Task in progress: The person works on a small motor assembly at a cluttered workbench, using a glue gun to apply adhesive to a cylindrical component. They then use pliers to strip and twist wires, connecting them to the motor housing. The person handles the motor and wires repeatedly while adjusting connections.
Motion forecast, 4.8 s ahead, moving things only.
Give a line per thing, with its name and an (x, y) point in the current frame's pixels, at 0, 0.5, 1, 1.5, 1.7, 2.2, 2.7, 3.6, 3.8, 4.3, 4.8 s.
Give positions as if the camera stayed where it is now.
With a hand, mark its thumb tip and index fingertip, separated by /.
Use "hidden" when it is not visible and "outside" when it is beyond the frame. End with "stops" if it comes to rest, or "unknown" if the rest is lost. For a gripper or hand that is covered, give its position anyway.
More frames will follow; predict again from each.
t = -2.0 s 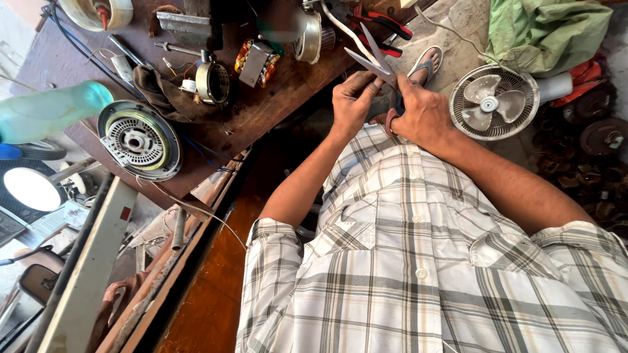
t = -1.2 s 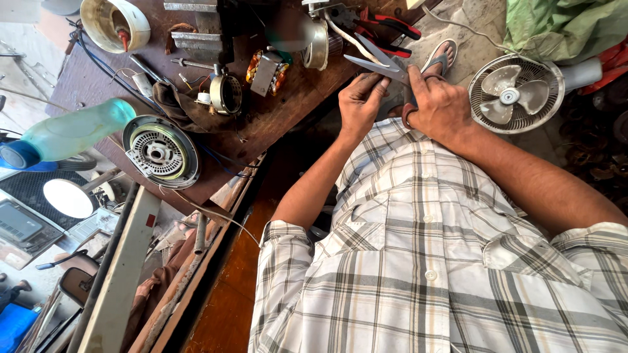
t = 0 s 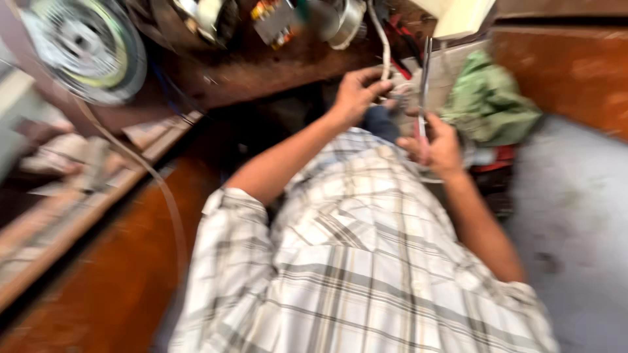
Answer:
scissors with pink handles: (423, 110) (410, 103) (408, 94) (409, 90) (406, 90) (399, 100) (400, 95) (398, 92) (398, 89) (397, 95) (404, 97)
white sleeved motor cable: (385, 45) (393, 49) (391, 52) (399, 61) (384, 44) (392, 53) (381, 48) (381, 49) (380, 48) (382, 53) (389, 52)
left hand: (388, 84)/(392, 74) (393, 91)/(398, 89) (396, 95)/(400, 92) (397, 94)/(400, 87) (395, 96)/(398, 88) (387, 99)/(391, 95) (385, 96)/(390, 90) (386, 95)/(389, 91) (386, 97)/(389, 90) (385, 100)/(389, 93) (388, 93)/(390, 87)
right hand: (399, 144)/(409, 114) (387, 133)/(417, 108) (398, 124)/(423, 88) (398, 122)/(423, 82) (398, 120)/(418, 79) (366, 129)/(408, 96) (387, 122)/(412, 81) (389, 123)/(412, 84) (391, 122)/(412, 81) (387, 126)/(413, 86) (391, 127)/(414, 94)

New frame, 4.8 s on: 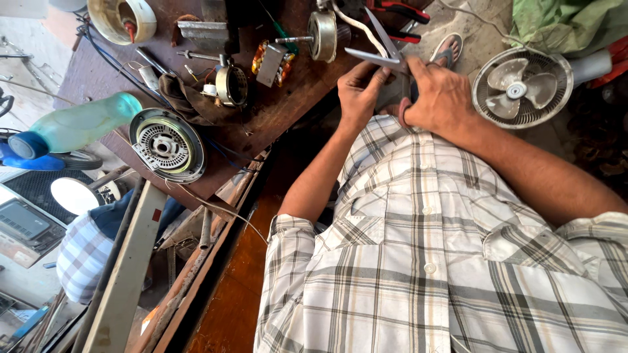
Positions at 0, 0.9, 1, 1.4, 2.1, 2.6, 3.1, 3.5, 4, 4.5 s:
scissors with pink handles: (402, 66) (401, 65) (399, 66) (399, 65) (398, 60) (405, 46) (387, 61) (389, 54) (400, 66) (376, 29)
white sleeved motor cable: (367, 31) (364, 30) (364, 31) (360, 32) (375, 45) (368, 43) (362, 47) (360, 45) (360, 49) (345, 49)
left hand: (386, 70)/(387, 61) (390, 72)/(390, 62) (391, 72)/(391, 62) (387, 67)/(384, 59) (387, 69)/(384, 59) (378, 81)/(376, 69) (366, 83)/(365, 78) (361, 80)/(362, 77) (359, 77)/(365, 76) (352, 84)/(351, 84)
right hand: (403, 102)/(412, 57) (408, 99)/(414, 50) (408, 101)/(414, 50) (408, 99)/(417, 53) (411, 89)/(415, 45) (387, 76)/(390, 35) (371, 82)/(370, 47) (367, 76)/(369, 42) (378, 92)/(381, 54) (385, 67)/(378, 30)

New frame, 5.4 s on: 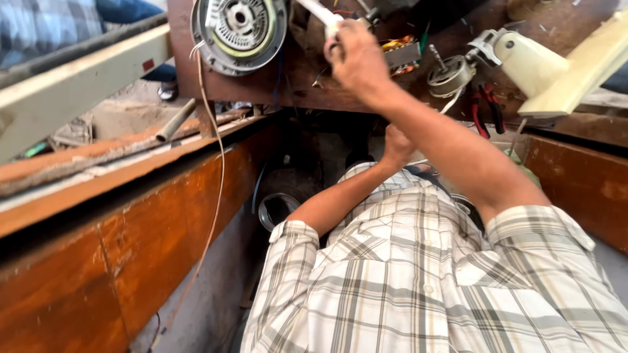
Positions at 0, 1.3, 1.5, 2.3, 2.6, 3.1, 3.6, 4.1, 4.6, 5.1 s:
scissors with pink handles: (329, 20) (298, 39) stops
white sleeved motor cable: (449, 104) (449, 109) (452, 107) (469, 109) (468, 112) (468, 114) (470, 117) (480, 115) stops
green-handled screwdriver: (423, 41) (461, 81) (469, 90) (463, 137) (461, 136) (459, 137) (461, 137) (463, 141) (462, 140) (458, 137)
left hand: (427, 125)/(428, 117) (431, 125)/(429, 120) (430, 123)/(430, 116) (438, 122)/(440, 113) (440, 123)/(441, 114) (441, 124)/(440, 116) (444, 123)/(443, 117) (453, 122)/(451, 121) (448, 122)/(444, 133) (450, 130)/(448, 129)

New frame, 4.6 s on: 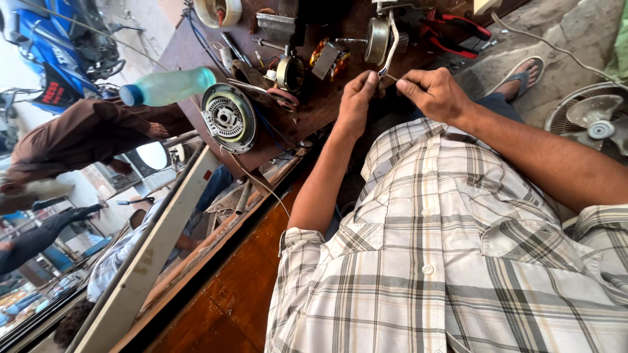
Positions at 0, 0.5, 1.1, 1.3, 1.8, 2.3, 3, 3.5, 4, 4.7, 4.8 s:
white sleeved motor cable: (394, 47) (389, 49) (386, 55) (394, 51) (394, 65) (358, 68) (377, 61) (372, 63) (367, 62) (382, 56) (386, 57)
green-handled screwdriver: (395, 79) (391, 79) (427, 119) (424, 125) (400, 94) (368, 79) (430, 97) (377, 74) (384, 61) hidden hidden
left hand: (376, 73)/(384, 83) (376, 82)/(381, 79) (374, 76)/(382, 82) (381, 73)/(386, 78) (380, 89)/(378, 89) (357, 84)/(354, 85) (373, 78)/(371, 73) (371, 74)/(372, 68) (367, 75)/(366, 72) (384, 79)/(387, 69) (386, 81)/(387, 70)
right hand: (400, 85)/(401, 89) (393, 83)/(405, 99) (389, 71)/(398, 95) (395, 64)/(400, 89) (397, 95)/(406, 92) (372, 78)/(362, 70) (385, 64)/(380, 47) (389, 74)/(396, 64) (395, 65)/(395, 55) (396, 70)/(395, 51) (401, 76)/(401, 66)

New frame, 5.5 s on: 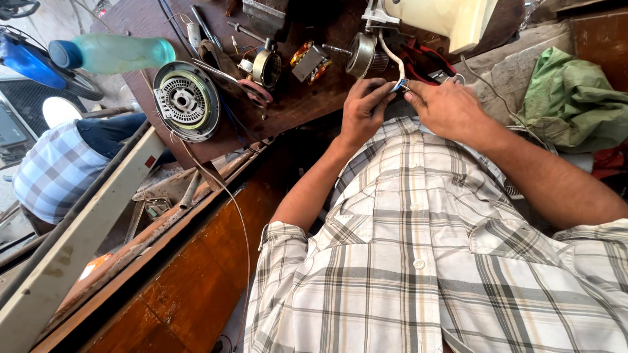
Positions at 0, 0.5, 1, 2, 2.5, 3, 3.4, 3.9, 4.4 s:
white sleeved motor cable: (399, 63) (397, 55) (386, 55) (376, 79) (383, 79) (383, 93) (376, 92) (381, 85) (374, 77)
left hand: (392, 96)/(394, 83) (388, 91)/(391, 87) (371, 77)/(368, 72) (374, 92)/(374, 77) (378, 80)/(382, 80) (372, 99)/(374, 103) (364, 97)/(363, 94) (378, 84)/(378, 82) (362, 80)/(360, 74)
right hand: (406, 96)/(409, 85) (398, 85)/(398, 94) (398, 104)/(403, 102) (387, 92)/(384, 76) (393, 90)/(397, 74) (393, 103)/(393, 88) (389, 101)/(390, 88) (388, 99)/(390, 85) (374, 88)/(380, 82)

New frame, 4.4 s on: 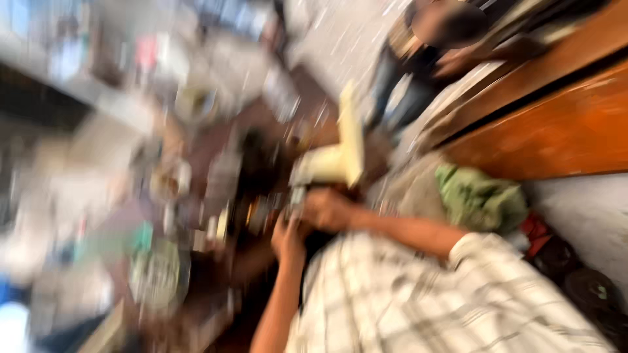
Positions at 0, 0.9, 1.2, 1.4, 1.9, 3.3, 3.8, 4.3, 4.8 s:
white sleeved motor cable: (304, 210) (290, 202) (292, 204) (296, 211) (296, 209) (309, 206) (309, 200) (283, 208) (278, 211)
green-handled screwdriver: hidden hidden hidden (332, 232) (310, 214) (353, 255) (344, 245) (317, 249) (327, 241)
left hand: (296, 213)/(294, 210) (287, 206)/(293, 201) (287, 208)/(294, 203) (284, 211)/(292, 204) (290, 213)/(296, 204) (303, 209)/(306, 203) (301, 206)/(305, 205) (275, 210)/(286, 211) (270, 213)/(276, 211)
right hand: (302, 216)/(306, 211) (301, 228)/(296, 221) (301, 214)/(301, 207) (308, 196)/(310, 194) (309, 220)/(317, 224) (314, 213)/(313, 213) (309, 207)/(306, 215) (290, 210)/(292, 224) (285, 224)/(291, 228)

